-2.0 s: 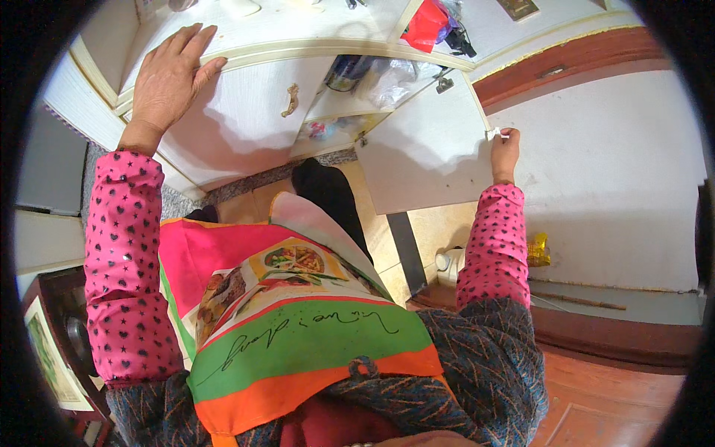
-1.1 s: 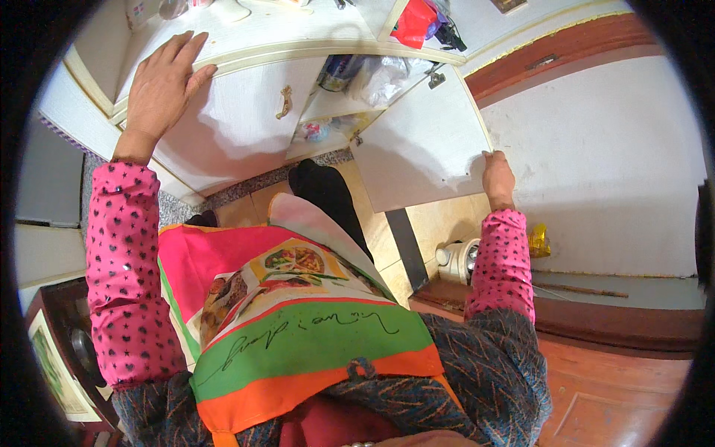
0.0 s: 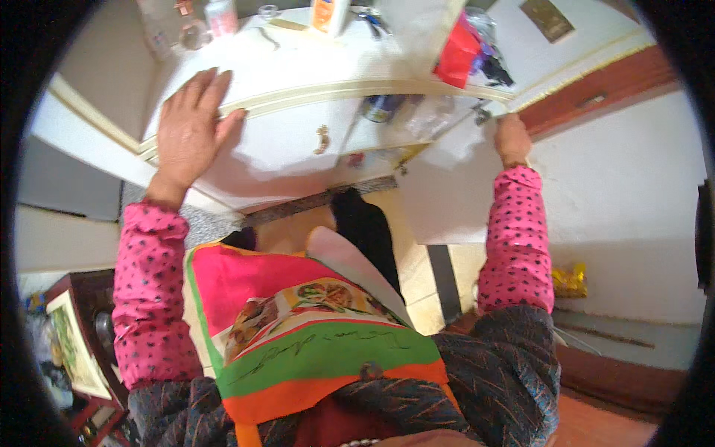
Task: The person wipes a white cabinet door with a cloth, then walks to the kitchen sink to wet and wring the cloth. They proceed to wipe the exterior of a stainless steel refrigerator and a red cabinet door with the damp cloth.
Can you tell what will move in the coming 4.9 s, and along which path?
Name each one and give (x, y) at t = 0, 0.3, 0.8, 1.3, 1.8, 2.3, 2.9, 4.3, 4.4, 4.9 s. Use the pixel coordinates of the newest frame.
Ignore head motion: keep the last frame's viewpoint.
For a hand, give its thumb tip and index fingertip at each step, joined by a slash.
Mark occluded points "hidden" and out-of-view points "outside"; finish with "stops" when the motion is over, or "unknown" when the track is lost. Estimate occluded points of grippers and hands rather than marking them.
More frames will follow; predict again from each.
white cabinet door: (449, 184) (463, 187) (479, 181) (473, 184) (458, 178) (451, 172) (438, 155) (417, 141) stops
crumpled white wipe: hidden hidden hidden hidden (478, 228) (424, 223) (357, 219) (104, 88) (102, 68) (120, 98)
left hand: (238, 110)/(228, 71) (255, 102)/(241, 65) (269, 107)/(249, 75) (261, 101)/(246, 70) (263, 99)/(253, 63) (263, 101)/(250, 65) (252, 105)/(242, 68) (98, 99)/(93, 101) (92, 73)/(87, 82) (115, 97)/(108, 106)
right hand: (501, 120)/(509, 123) (510, 117)/(512, 110) (526, 148)/(528, 146) (525, 197)/(529, 202) (483, 208)/(491, 211) (450, 207)/(457, 207) (357, 220)/(354, 219) (317, 258)/(316, 255) stops

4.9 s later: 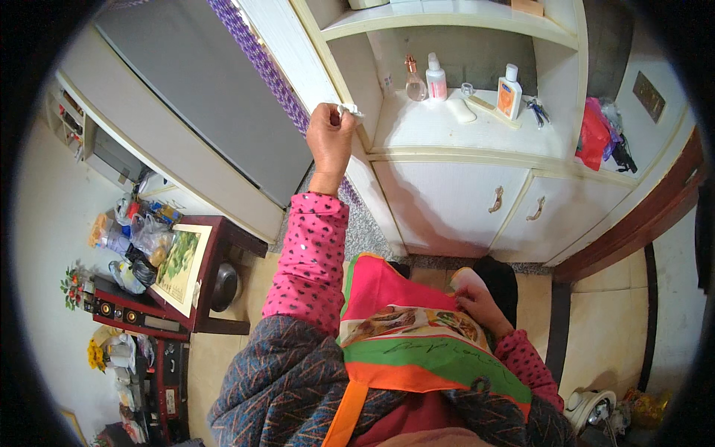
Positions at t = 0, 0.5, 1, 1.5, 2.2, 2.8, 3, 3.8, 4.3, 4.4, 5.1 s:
crumpled white wipe: (350, 112) (299, 6) (339, 79) outside (314, 22) (335, 60) (356, 107) (385, 146) (409, 150) (411, 150) (376, 187)
left hand: (346, 109)/(339, 113) (299, 8)/(285, 17) (337, 82)/(326, 86) outside outside (332, 63)/(320, 67) (354, 110)/(344, 113) (381, 149)/(378, 156) (408, 149)/(406, 156) (406, 147)/(406, 157) (371, 179)/(366, 182)
right hand: (458, 298)/(456, 297) (460, 297)/(458, 296) (458, 298)/(457, 296) (459, 295)/(458, 293) (459, 295)/(457, 291) (465, 294)/(463, 295) (484, 293)/(482, 289) (492, 293)/(492, 290) stops

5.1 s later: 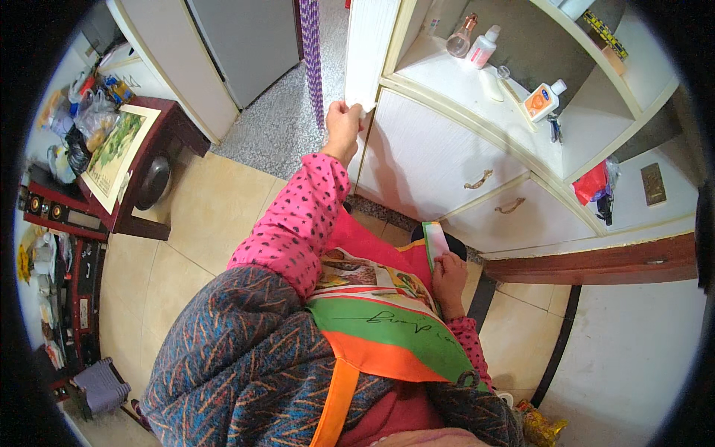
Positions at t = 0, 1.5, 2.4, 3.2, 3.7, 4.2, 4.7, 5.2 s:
crumpled white wipe: (363, 116) (383, 85) (383, 85) (373, 126) (423, 246) (445, 264) (528, 223) (511, 183)
left hand: (361, 106)/(354, 107) (391, 89)/(378, 86) (392, 87)/(378, 86) (375, 128)/(370, 125) (423, 245)/(422, 243) (413, 206)/(418, 198) (349, 234)/(350, 227) (320, 216)/(318, 208)
right hand: (439, 263)/(439, 260) (439, 262)/(439, 261) (439, 262)/(438, 260) (440, 262)/(440, 260) (424, 250)/(426, 246) (451, 265)/(450, 268) (532, 226)/(533, 231) (522, 184)/(524, 179)

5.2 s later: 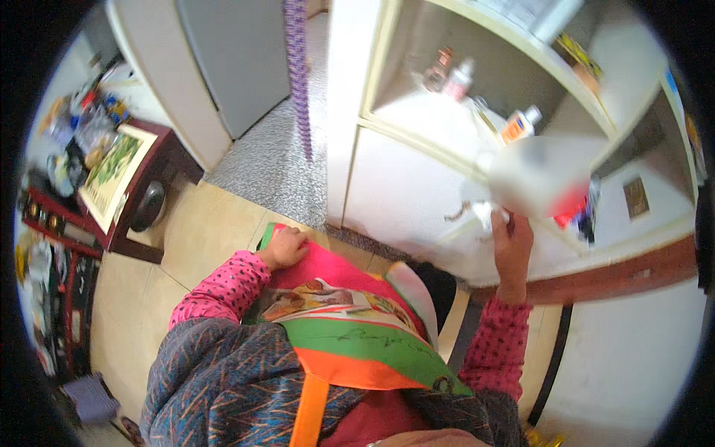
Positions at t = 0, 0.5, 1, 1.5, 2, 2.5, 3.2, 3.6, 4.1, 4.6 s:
crumpled white wipe: (485, 215) (378, 201) (249, 128) (213, 64) (292, 16) (378, 23) hidden hidden hidden (439, 16)
left hand: (305, 250)/(303, 242) (308, 256)/(304, 258) (264, 273)/(270, 276) (226, 273)/(229, 277) (214, 182)/(214, 188) (246, 106)/(246, 112) (311, 48)/(312, 51) (321, 42)/(321, 45) (364, 18)/(365, 21) (365, 14)/(364, 17)
right hand: (496, 215)/(499, 210) (385, 199)/(386, 197) (273, 135)/(273, 134) (226, 70)/(230, 68) (304, 22)/(307, 23) (390, 31)/(393, 32) (397, 111)/(402, 116) (408, 72)/(413, 77) (431, 72)/(435, 75) (443, 21)/(442, 23)

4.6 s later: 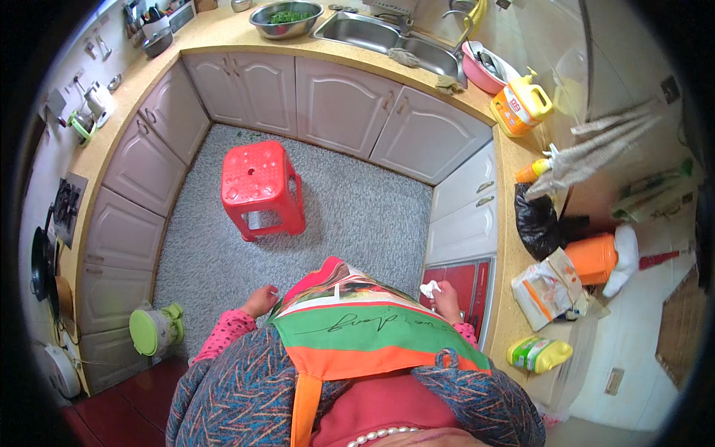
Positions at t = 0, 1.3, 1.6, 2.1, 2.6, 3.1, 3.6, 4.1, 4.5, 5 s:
crumpled white wipe: (429, 289) (477, 106) (476, 100) (473, 89) stops
grey dishcloth: (403, 57) (403, 57) (403, 57) (403, 57) (399, 58) (400, 55) (397, 21) (399, 3) (398, 8) (390, 6)
pile of leafy greens: (287, 17) (287, 17) (287, 17) (287, 17) (282, 37) (277, 35) (293, 14) stops
left hand: (277, 297)/(276, 292) (332, 118)/(331, 117) (340, 87)/(340, 86) (327, 27)/(330, 21) (275, 39)/(280, 29) (265, 29)/(268, 14) (346, 24)/(352, 17) (395, 34)/(395, 39) (376, 36)/(379, 42) (371, 34)/(382, 46)
right hand: (434, 289)/(432, 287) (481, 114)/(483, 112) (469, 96)/(471, 93) (419, 75)/(422, 79) (419, 77)/(418, 79) (420, 74)/(422, 77) (430, 34)/(426, 33) (425, 10)/(420, 7) (439, 12)/(435, 11) (420, 4)/(417, 2)

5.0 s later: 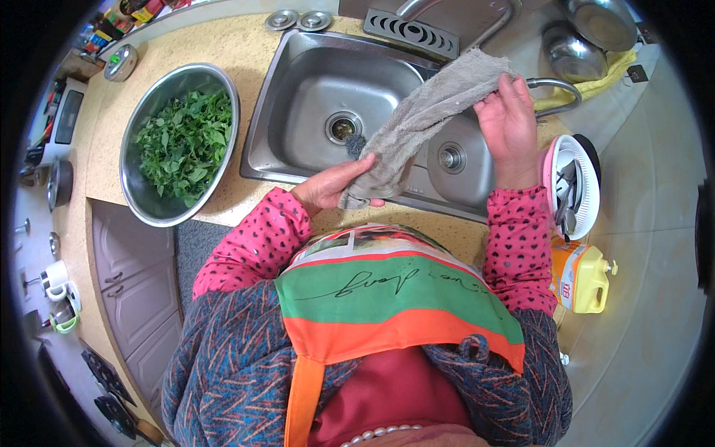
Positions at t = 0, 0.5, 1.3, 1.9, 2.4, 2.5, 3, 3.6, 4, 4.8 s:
grey dishcloth: (422, 117) (373, 142) (387, 120) (392, 105) (409, 111) (405, 119) (402, 135) (450, 134) (571, 92) (503, 142)
left hand: (368, 150)/(393, 162) (371, 139)/(396, 139) (393, 132)/(382, 121) (355, 81)/(382, 88) (350, 71)/(369, 77) (356, 73)/(371, 77) (388, 96)/(398, 95) (382, 112)/(384, 76) (363, 135)/(366, 109) (353, 154)/(362, 136)
right hand: (501, 81)/(492, 68) (436, 145)/(411, 131) (377, 88)/(379, 83) (437, 96)/(432, 87) (470, 92)/(459, 94) (471, 91)/(463, 97) (450, 137)/(447, 100) (493, 99)/(475, 81) (611, 124)/(613, 110) (552, 142)/(550, 120)

